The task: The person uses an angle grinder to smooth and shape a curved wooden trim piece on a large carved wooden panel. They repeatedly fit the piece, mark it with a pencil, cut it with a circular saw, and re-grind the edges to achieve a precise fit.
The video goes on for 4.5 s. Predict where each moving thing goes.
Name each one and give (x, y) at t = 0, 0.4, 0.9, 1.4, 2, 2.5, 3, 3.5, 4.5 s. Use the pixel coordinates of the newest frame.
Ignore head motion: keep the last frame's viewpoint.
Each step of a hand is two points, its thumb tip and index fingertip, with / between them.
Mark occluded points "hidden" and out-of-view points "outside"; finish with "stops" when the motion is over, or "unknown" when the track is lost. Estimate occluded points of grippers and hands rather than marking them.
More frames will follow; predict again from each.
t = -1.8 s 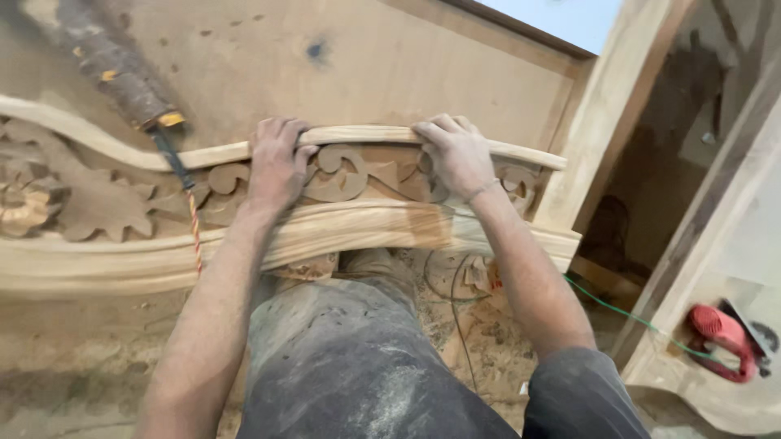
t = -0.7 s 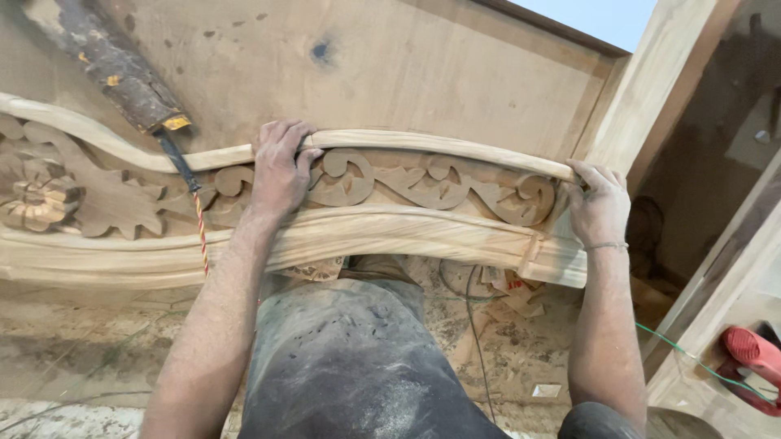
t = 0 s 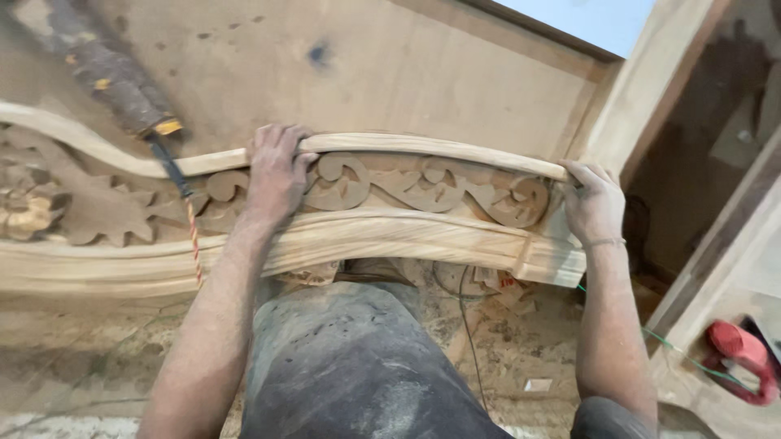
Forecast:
left hand: (314, 156)/(309, 133) (309, 160)/(306, 137) (304, 166)/(301, 148) (310, 164)/(307, 139) (317, 161)/(311, 133) (321, 153)/(314, 130) (322, 147)/(313, 121) (320, 147)/(312, 121) (313, 154)/(309, 130)
right hand: (565, 183)/(562, 164) (557, 191)/(563, 165) (555, 193)/(563, 170) (557, 186)/(565, 171) (552, 187)/(564, 175) (535, 178)/(540, 154) (410, 143)/(405, 120) (408, 146)/(402, 123) (469, 143)/(466, 124)

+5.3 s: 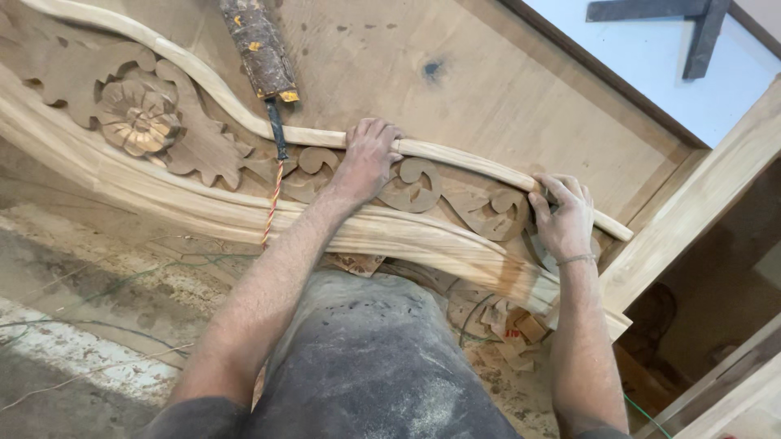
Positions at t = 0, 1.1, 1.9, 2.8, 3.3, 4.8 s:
short curved wooden trim piece: (517, 179) (500, 182) (518, 135) (516, 114) stops
angle grinder with sanding disc: (256, 39) (256, 39) (256, 39) outside (222, 70) (438, 213)
left hand: (401, 156)/(406, 132) (351, 216)/(336, 194) (355, 216)/(339, 198) (297, 30)/(220, 21) (259, 153)/(251, 123) (474, 279)/(431, 239)
right hand: (532, 196)/(534, 177) (484, 175)/(491, 144) (519, 131)/(530, 106) (440, 170)/(448, 146) (409, 155)/(416, 122) (457, 200)/(414, 194)

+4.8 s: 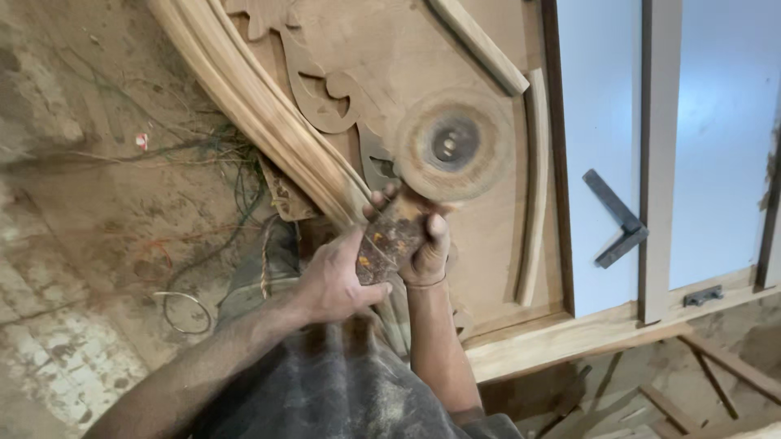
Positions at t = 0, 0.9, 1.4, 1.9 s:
angle grinder with sanding disc: (405, 219) (536, 229) (520, 177) (504, 170)
left hand: (389, 290)/(378, 235) (349, 304)/(342, 295) (439, 329)/(439, 330) (429, 322)/(430, 315)
right hand: (433, 220)/(399, 190) (564, 213)/(547, 170) (510, 181)/(496, 168) (490, 173)/(477, 160)

